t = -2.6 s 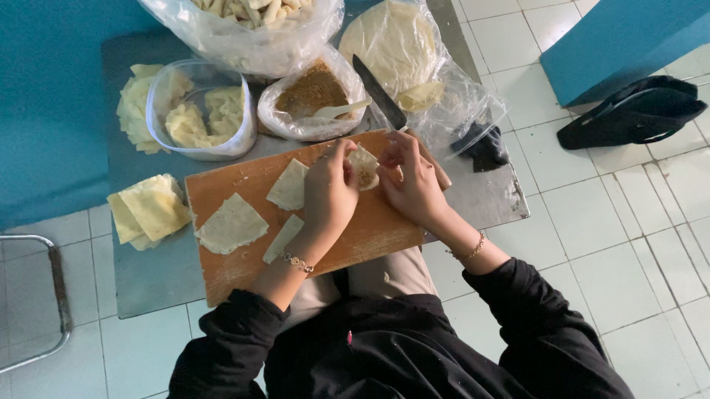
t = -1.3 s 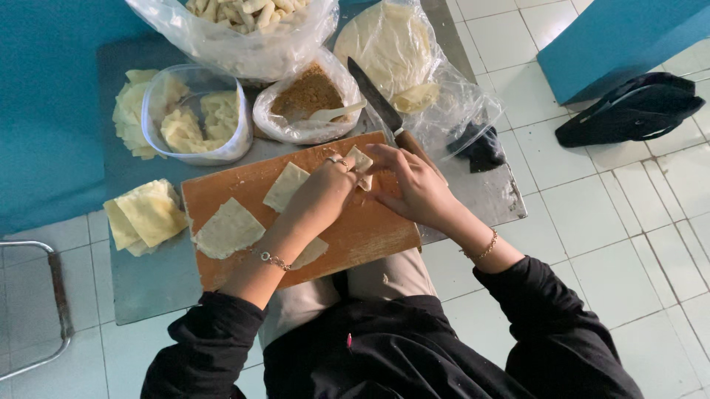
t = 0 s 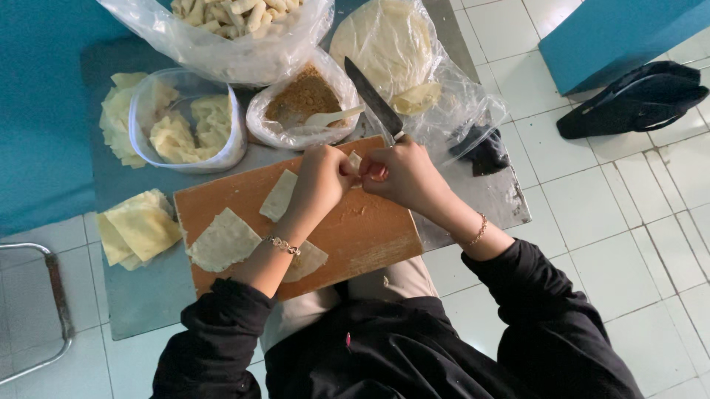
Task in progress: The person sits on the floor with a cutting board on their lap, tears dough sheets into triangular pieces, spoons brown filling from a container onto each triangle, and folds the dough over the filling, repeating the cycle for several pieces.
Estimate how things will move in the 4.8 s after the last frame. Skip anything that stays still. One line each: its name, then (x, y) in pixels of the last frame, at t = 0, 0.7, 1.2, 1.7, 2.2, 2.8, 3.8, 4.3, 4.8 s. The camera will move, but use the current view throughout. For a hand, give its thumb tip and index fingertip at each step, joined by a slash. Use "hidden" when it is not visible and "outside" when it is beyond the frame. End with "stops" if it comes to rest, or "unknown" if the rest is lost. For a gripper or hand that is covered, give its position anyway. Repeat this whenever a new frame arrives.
triangular dough wrapper: (354, 165) (360, 165) (350, 162) (347, 165) (353, 162) (350, 160) hidden hidden (350, 144)
left hand: (358, 178)/(347, 175) (353, 176)/(358, 175) (336, 182)/(343, 174) (347, 160)/(347, 157) (341, 179)/(344, 172) (351, 174)/(349, 164) (335, 168)/(338, 163) (335, 158)/(338, 140) (277, 208)/(276, 195)
right hand: (366, 181)/(366, 173) (373, 190)/(366, 173) (358, 183)/(355, 174) (360, 165)/(356, 156) (362, 179)/(359, 168) (367, 180)/(357, 167) (365, 172)/(352, 156) (370, 164)/(348, 144) (357, 153)/(356, 139)

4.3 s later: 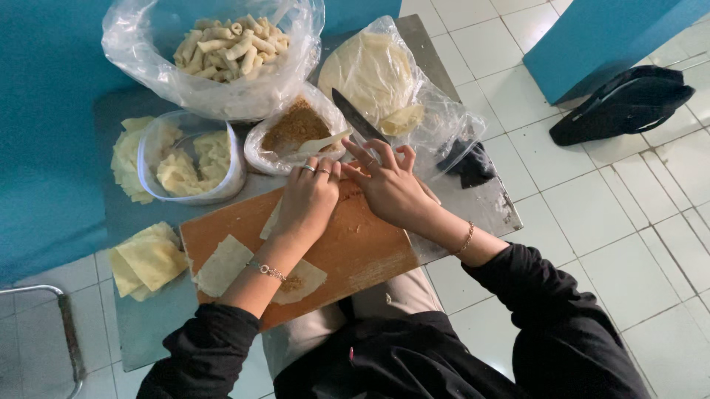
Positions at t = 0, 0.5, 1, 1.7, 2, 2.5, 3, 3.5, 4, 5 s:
triangular dough wrapper: hidden (346, 167) (341, 40) hidden hidden hidden hidden hidden hidden hidden
white plastic spoon: (321, 143) (321, 143) (321, 143) (323, 131) (310, 128) (320, 132) (347, 164) (333, 248) (327, 263) (307, 137)
left hand: (332, 181)/(333, 165) (278, 233)/(276, 220) (285, 285)/(273, 279) (292, 281)/(286, 277) (290, 279)/(283, 269) (294, 282)/(282, 270) (295, 286)/(284, 275) (295, 280)/(282, 270) (297, 276)/(281, 262) (295, 278)/(283, 264)
right hand: (366, 185)/(344, 167) (353, 175)/(351, 162) (343, 55)/(351, 45) (350, 130)/(345, 126) (330, 118)/(327, 115) (335, 114)/(334, 110) (377, 151)/(372, 146) (368, 237)/(357, 235) (381, 265)/(350, 258) (345, 272)/(351, 252)

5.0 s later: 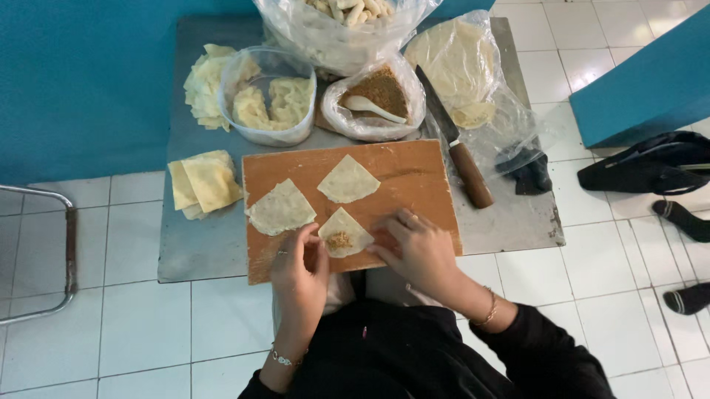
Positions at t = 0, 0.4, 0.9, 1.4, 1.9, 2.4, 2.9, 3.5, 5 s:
triangular dough wrapper: (343, 235) (346, 234) (341, 230) (342, 229) (339, 224) (339, 229) (339, 226) (338, 221) hidden
left hand: (322, 243)/(315, 226) (334, 234)/(329, 218) (333, 263)/(343, 232) (331, 247)/(342, 229) (339, 245)/(337, 233) (334, 238)/(329, 229) (330, 251)/(333, 239) (334, 234)/(336, 229) (322, 232)/(327, 223)
right hand: (371, 249)/(380, 232) (368, 245)/(372, 239) (353, 241)/(355, 214) (351, 263)/(349, 214) (351, 245)/(347, 222) (345, 242)/(347, 233) (348, 253)/(344, 236) (344, 238)/(343, 231) (347, 236)/(335, 217)

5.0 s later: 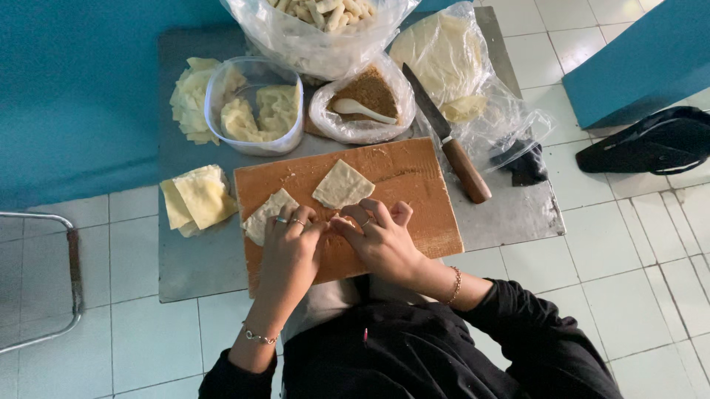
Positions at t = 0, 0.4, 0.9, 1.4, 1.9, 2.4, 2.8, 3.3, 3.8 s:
triangular dough wrapper: (267, 215) (267, 215) (267, 215) (267, 215) (267, 215) (285, 221) (333, 222) (332, 243) (330, 247)
left hand: (322, 237)/(326, 228) (326, 230)/(327, 218) (322, 226)/(325, 210) (285, 219)/(283, 201) (266, 218)/(249, 209) (267, 212)/(261, 212) (316, 196)/(309, 196) (305, 243)/(299, 241) (302, 252)/(298, 252)
right hand: (347, 239)/(333, 220) (347, 232)/(333, 213) (347, 227)/(331, 210) (345, 209)/(333, 194) (359, 55)/(348, 29) (388, 122)/(389, 113) (373, 119)/(379, 113) (377, 110)/(384, 107) (385, 91)/(385, 88)

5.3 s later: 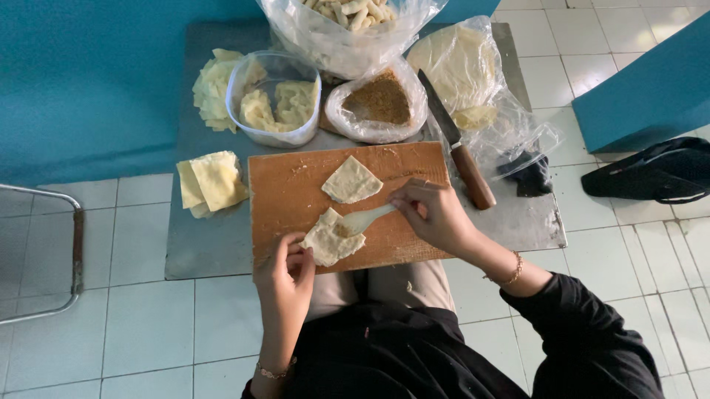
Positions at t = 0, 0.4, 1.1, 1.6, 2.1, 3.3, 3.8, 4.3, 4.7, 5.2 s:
white plastic spoon: (367, 217) (345, 235) (391, 114) (402, 106) (361, 206) (384, 175) (381, 116) stops
left hand: (311, 250)/(304, 239) (321, 255)/(313, 243) (319, 252)/(308, 239) (319, 251)/(308, 239) (313, 251)/(307, 238) (315, 254)/(307, 241) (314, 249)/(310, 237) (328, 248)/(327, 225) (337, 269)/(339, 230) (325, 265)/(342, 227)
right hand: (396, 201)/(392, 197) (398, 253)/(374, 233) (411, 103)/(411, 100) (430, 95)/(427, 95) (391, 192)/(387, 189) (423, 180)/(416, 176) (368, 238)/(380, 222) (364, 243)/(372, 227) (363, 240)/(370, 213) (363, 241)/(368, 235)

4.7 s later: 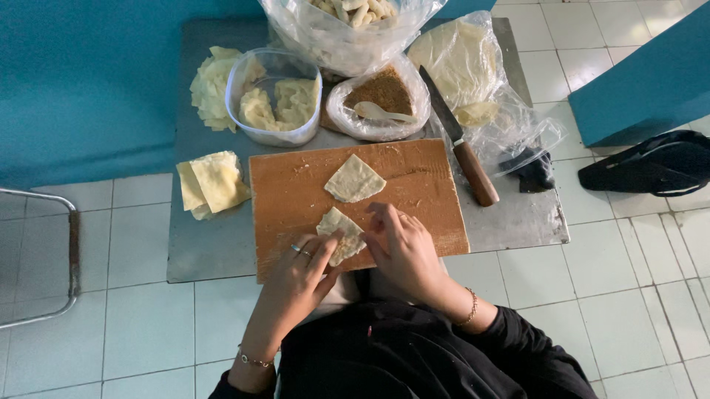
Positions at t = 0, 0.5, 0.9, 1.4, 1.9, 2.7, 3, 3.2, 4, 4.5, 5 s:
triangular dough wrapper: (342, 235) (342, 230) (342, 229) (339, 230) (338, 228) (333, 225) stops
left hand: (339, 268)/(341, 229) (326, 264)/(344, 226) (326, 259)/(342, 224) (339, 263)/(346, 231) (325, 252)/(345, 224) (328, 233)/(324, 228) (330, 234)/(324, 230) (327, 233)/(326, 229) (323, 240)/(325, 232) stops
right hand: (365, 238)/(371, 211) (365, 240)/(369, 234) (365, 237)/(370, 230) (355, 237)/(363, 214) (350, 262)/(346, 219) (339, 236)/(333, 229) (345, 255)/(338, 240) (345, 251)/(337, 239) (341, 247)/(335, 235) (342, 240)/(333, 232) (345, 245)/(339, 234)

